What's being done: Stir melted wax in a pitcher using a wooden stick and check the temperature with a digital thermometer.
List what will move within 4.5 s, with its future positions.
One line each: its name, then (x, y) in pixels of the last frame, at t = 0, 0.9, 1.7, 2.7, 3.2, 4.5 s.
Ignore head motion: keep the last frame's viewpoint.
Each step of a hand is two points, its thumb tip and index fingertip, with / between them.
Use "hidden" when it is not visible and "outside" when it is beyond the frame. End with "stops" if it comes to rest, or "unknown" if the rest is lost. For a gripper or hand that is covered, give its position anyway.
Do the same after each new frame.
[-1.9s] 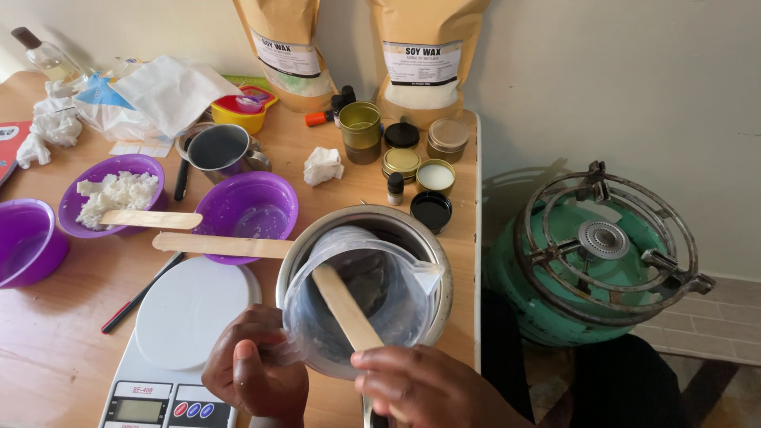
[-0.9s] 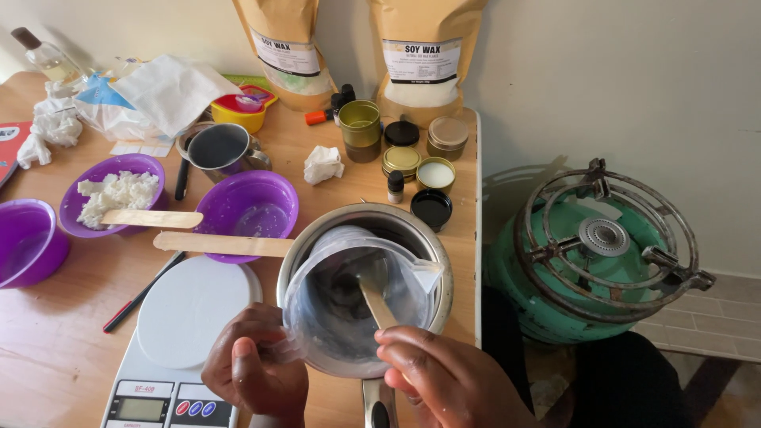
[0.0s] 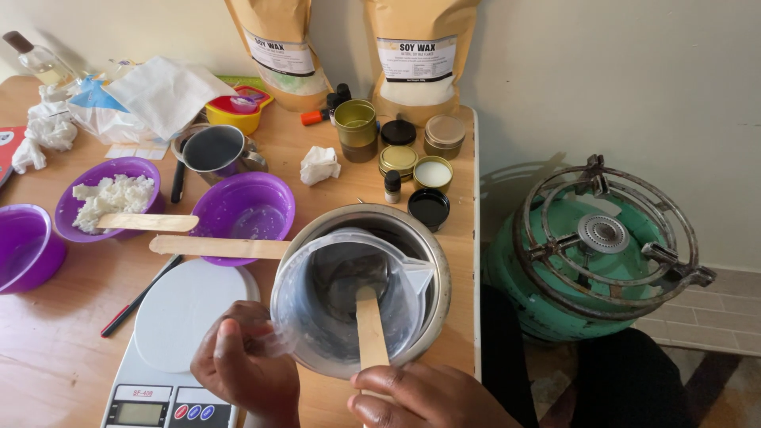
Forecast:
wooden stirring stick: (371, 339) (348, 404) stops
clear lighter with blue top: hidden (435, 406) (485, 404) (562, 271) (570, 260) (607, 286)
left hand: (231, 326)/(268, 343) (230, 327)/(275, 326) outside (582, 273)/(582, 293) (582, 263)/(590, 280) (620, 290)/(616, 306)
right hand: (369, 423)/(357, 401) outside/(442, 408) (491, 427)/outside (595, 359)/(609, 339) (591, 297)/(606, 292) (594, 295)/(602, 291)

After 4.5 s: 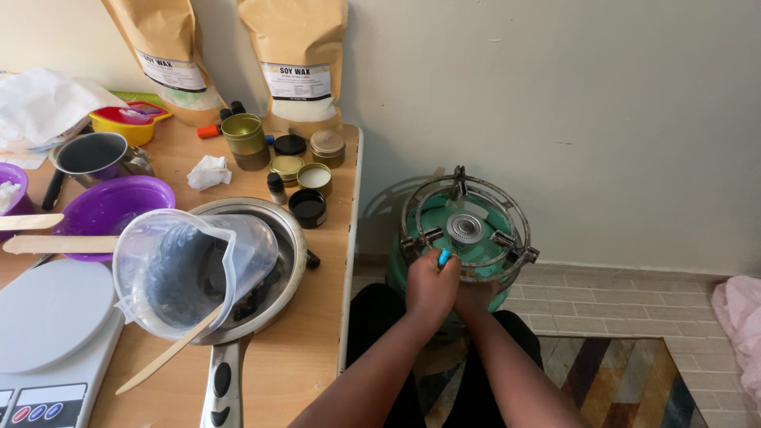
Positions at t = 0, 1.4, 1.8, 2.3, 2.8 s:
clear lighter with blue top: (442, 259) (450, 277) (493, 234) (472, 210) (639, 277)
left hand: (451, 261)/(450, 275) (428, 240)/(457, 279) (423, 239)/(459, 279) (438, 239)/(445, 278) (455, 246)/(447, 280)
right hand: (444, 273)/(455, 271) (475, 290)/(461, 277) (475, 233)/(476, 243) (463, 207)/(494, 220) (662, 269)/(617, 271)

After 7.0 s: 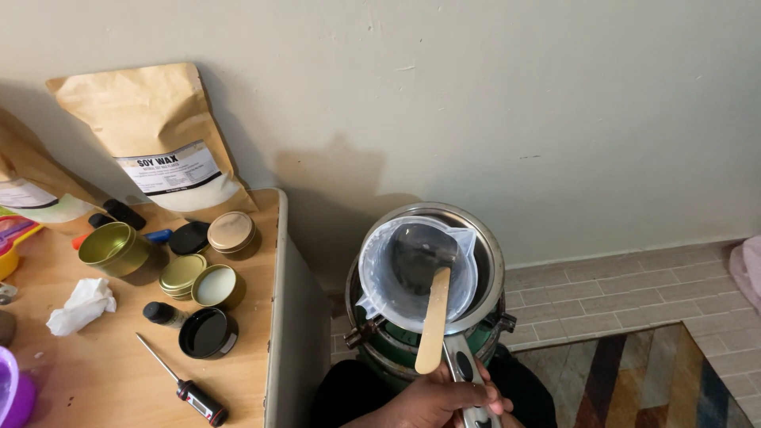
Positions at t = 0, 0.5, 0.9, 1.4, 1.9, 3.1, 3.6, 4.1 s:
clear plastic pitcher: (416, 271) (416, 271) (416, 271) (416, 271) (416, 271) (398, 272) (395, 273) (403, 278)
left hand: (491, 393)/(486, 375) (484, 394)/(477, 378) (482, 390)/(476, 388) outside/(350, 416) outside (329, 301)/(328, 295) (307, 295)/(332, 322) (303, 296)/(329, 324)

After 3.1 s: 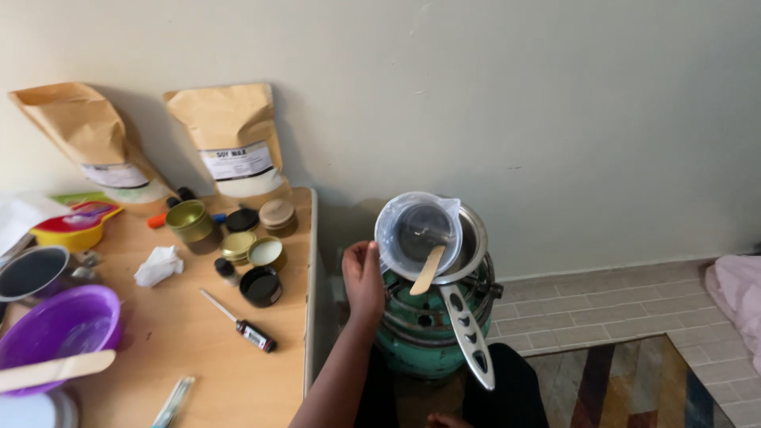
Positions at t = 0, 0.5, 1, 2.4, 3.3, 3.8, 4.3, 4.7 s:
wooden stirring stick: (427, 271) (427, 271) (427, 271) (456, 234) (446, 231) (438, 242) (441, 235) (454, 243)
left hand: (371, 246)/(367, 247) (356, 240)/(372, 264) (353, 241)/(371, 263) (371, 240)/(380, 262) (369, 241)/(381, 260) (369, 240)/(380, 261) (367, 239)/(379, 262) (361, 239)/(370, 264)

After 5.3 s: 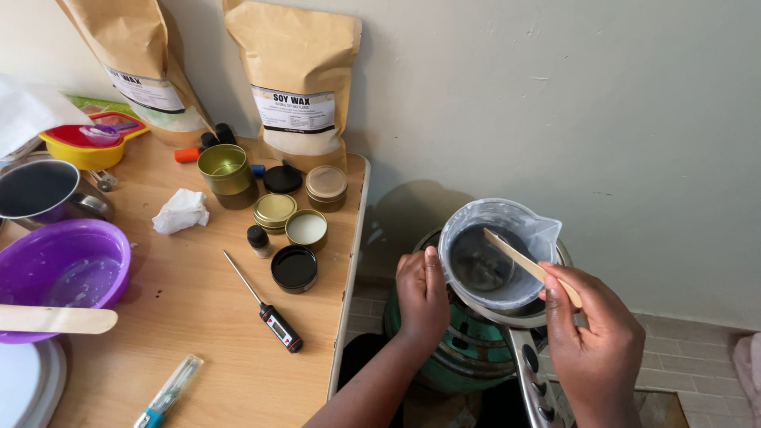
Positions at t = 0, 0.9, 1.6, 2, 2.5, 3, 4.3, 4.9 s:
clear plastic pitcher: (496, 253) (506, 241) (517, 253) (509, 259) (513, 266) stops
wooden stirring stick: (531, 267) (537, 276) (540, 276) (528, 272) (518, 275) (548, 263) (554, 270) (535, 282)
left hand: (429, 253)/(432, 287) (447, 262)/(444, 255) (448, 253)/(448, 264) (442, 251)/(435, 273) (450, 254)/(436, 279) stops
right hand: (555, 283)/(548, 268) (567, 291)/(561, 278) (563, 290)/(556, 276) (559, 277)/(549, 267) (547, 271)/(535, 259) (576, 275)/(557, 257) (581, 278)/(571, 271) (565, 290)/(538, 272)

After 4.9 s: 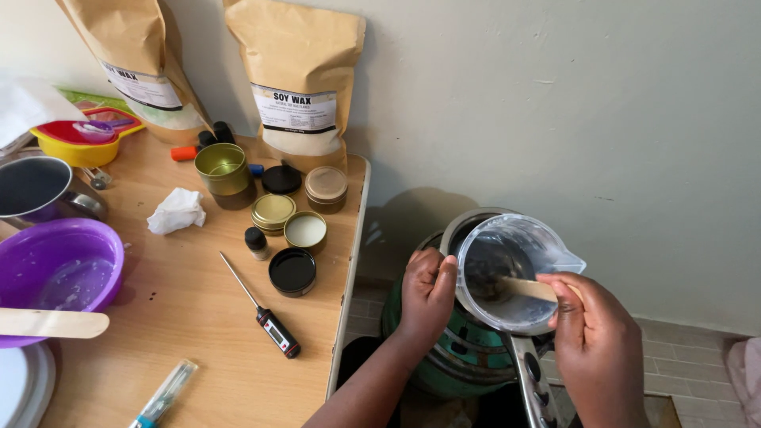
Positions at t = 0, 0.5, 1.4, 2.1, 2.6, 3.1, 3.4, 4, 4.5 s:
wooden stirring stick: (539, 290) (541, 285) (572, 316) (539, 317) (552, 335) (524, 344) (540, 378) (575, 413) (634, 416)
right hand: (570, 299)/(542, 279) (588, 281)/(563, 278) (615, 325)/(588, 313) (576, 371)/(562, 334) (589, 383)/(597, 336) (588, 409)/(555, 372) outside/(562, 399) outside outside

